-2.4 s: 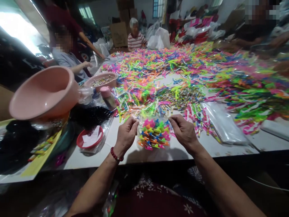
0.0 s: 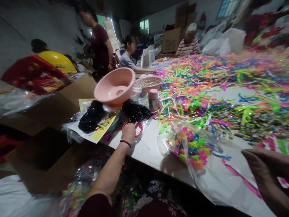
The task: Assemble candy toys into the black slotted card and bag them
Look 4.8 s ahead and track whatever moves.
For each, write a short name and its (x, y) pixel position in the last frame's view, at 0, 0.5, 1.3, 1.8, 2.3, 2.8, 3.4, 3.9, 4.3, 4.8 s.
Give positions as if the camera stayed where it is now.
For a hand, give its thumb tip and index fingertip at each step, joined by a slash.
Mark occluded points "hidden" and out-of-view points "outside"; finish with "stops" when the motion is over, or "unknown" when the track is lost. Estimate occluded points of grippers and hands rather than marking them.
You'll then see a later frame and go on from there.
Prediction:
white paper label: hidden (138, 130) (155, 148) (156, 141) (157, 145) (157, 142) (156, 141) (155, 144) (158, 145) (185, 194)
white paper label: hidden hidden hidden hidden hidden hidden hidden hidden (148, 143) (135, 131)
left hand: (134, 127)/(135, 129) (137, 133)/(136, 135) (144, 152)/(151, 150) (148, 140)/(151, 140) (150, 143)/(152, 145) (159, 158)/(155, 148) (156, 155)/(154, 151) (150, 150)/(149, 152) (148, 150)/(146, 156) (135, 128)/(131, 122)

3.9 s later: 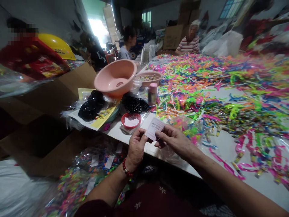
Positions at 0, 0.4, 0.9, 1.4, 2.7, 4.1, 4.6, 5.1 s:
clear bag of colorful candy toys: (186, 129) (186, 129) (186, 129) (187, 134) (184, 131) hidden hidden (129, 154)
white paper label: (155, 128) (158, 130) (180, 161) hidden hidden hidden hidden hidden
white paper label: hidden (148, 128) (134, 120) hidden hidden hidden hidden hidden
left hand: (150, 134)/(148, 136) (148, 135)/(146, 140) (134, 117)/(131, 112) (187, 110)/(183, 110) (187, 107)/(181, 111) unknown
right hand: (154, 131)/(155, 133) (153, 134)/(155, 130) (192, 167)/(175, 159) (202, 129)/(192, 128) (186, 127)/(193, 127) unknown

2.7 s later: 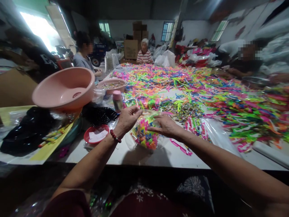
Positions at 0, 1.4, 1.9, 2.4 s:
clear bag of colorful candy toys: (145, 133) hidden hidden (91, 178)

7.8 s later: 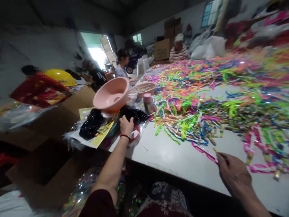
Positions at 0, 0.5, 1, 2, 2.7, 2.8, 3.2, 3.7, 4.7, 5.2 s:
black slotted card: hidden hidden hidden (162, 146) (176, 155) (175, 155) (174, 156) (177, 156) (174, 153) (174, 153)
pink candy toy: hidden hidden (260, 141) (195, 141) (190, 138) (185, 134) (169, 132) (168, 133) (159, 132) (163, 132)
left hand: (132, 118)/(126, 117) (133, 113)/(124, 112) unknown
right hand: (216, 153)/(215, 156) (217, 153)/(214, 152) (242, 150)/(253, 147) (191, 157)/(192, 156) (182, 150)/(183, 150) (178, 146)/(179, 145) (168, 141)/(168, 142) (168, 142)/(168, 142) (269, 167)/(279, 166) (259, 162)/(267, 165)

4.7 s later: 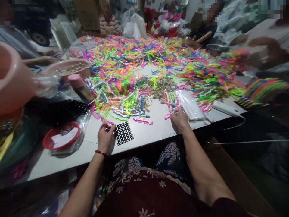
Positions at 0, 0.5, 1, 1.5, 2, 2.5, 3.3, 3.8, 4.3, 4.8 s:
black slotted card: (124, 133) (124, 133) (124, 133) (123, 134) (119, 136) (117, 138) (118, 136) (116, 134) (115, 136) (111, 138)
pink candy toy: (103, 121) (107, 118) (107, 119) (108, 122) (102, 118) (104, 116) (107, 114) (94, 117) (89, 122) (91, 119)
blue candy toy: hidden (172, 106) (162, 108) (125, 116) (115, 119) (116, 118) (112, 120) (98, 121) (95, 125) (95, 124)
green candy toy: hidden hidden hidden hidden hidden hidden hidden hidden (152, 96) (119, 116)
left hand: (114, 125)/(111, 126) (116, 124)/(115, 125) (117, 125)/(114, 126) (117, 134)/(115, 127) (107, 127)/(104, 110) (113, 122)/(105, 107) (115, 123)/(108, 107) (106, 117)/(100, 112) (106, 129)/(90, 116) (95, 129)/(89, 112)
right hand: (170, 114)/(173, 112) (167, 113)/(169, 114) (153, 120)/(154, 118) (119, 128)/(121, 127) (116, 128)/(116, 129) (115, 128)/(115, 129) (116, 128)/(114, 128) (140, 111)/(139, 108) (150, 110)/(152, 107) (110, 131)/(113, 132)

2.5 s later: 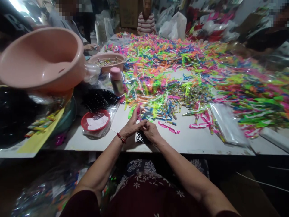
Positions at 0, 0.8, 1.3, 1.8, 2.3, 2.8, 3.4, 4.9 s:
pink candy toy: (138, 112) (141, 111) (129, 111) (126, 115) (130, 112) (131, 114) (129, 115) hidden
blue candy toy: (144, 116) (142, 118) (132, 116) (130, 119) (133, 119) (134, 120) (131, 121) hidden
green candy toy: hidden hidden hidden (187, 103) (150, 116) (137, 124) (134, 129) hidden
left hand: (147, 121)/(140, 103) (148, 122)/(142, 104) (140, 114)/(133, 108) (140, 126)/(127, 109) (134, 124)/(128, 105) (136, 120)/(130, 103) (124, 117)/(130, 107) unknown
right hand: (141, 126)/(141, 126) (141, 126)/(140, 125) (171, 116)/(170, 113) (181, 118)/(183, 115) (139, 128)/(141, 129) (136, 132)/(135, 130) (135, 134)/(135, 136) (199, 116)/(204, 114)

